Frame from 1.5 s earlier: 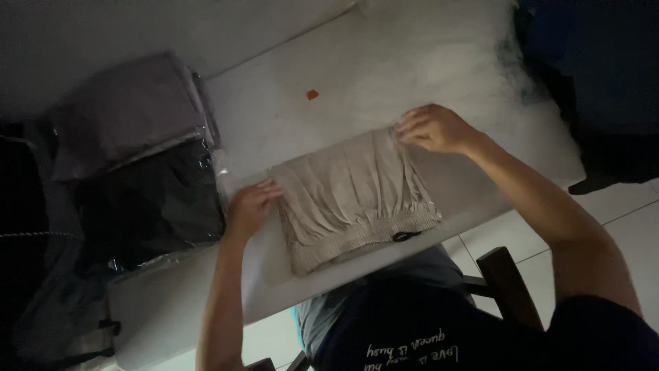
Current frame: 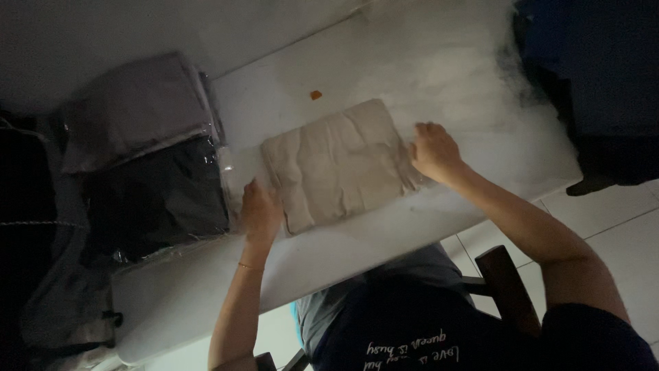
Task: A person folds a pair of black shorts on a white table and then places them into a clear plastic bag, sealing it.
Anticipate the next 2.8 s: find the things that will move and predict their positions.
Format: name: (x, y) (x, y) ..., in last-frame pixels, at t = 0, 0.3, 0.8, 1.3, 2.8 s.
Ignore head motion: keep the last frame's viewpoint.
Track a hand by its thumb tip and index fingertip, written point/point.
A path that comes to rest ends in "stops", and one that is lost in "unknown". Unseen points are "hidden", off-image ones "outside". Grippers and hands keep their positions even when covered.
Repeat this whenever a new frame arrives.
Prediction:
left hand: (274, 187)/(267, 186) (312, 181)/(293, 151) (319, 176)/(298, 155) (319, 177)/(299, 156) (294, 205)/(263, 187)
right hand: (405, 146)/(412, 138) (359, 153)/(359, 130) (356, 157)/(357, 134) (357, 158)/(357, 136) (403, 161)/(394, 145)

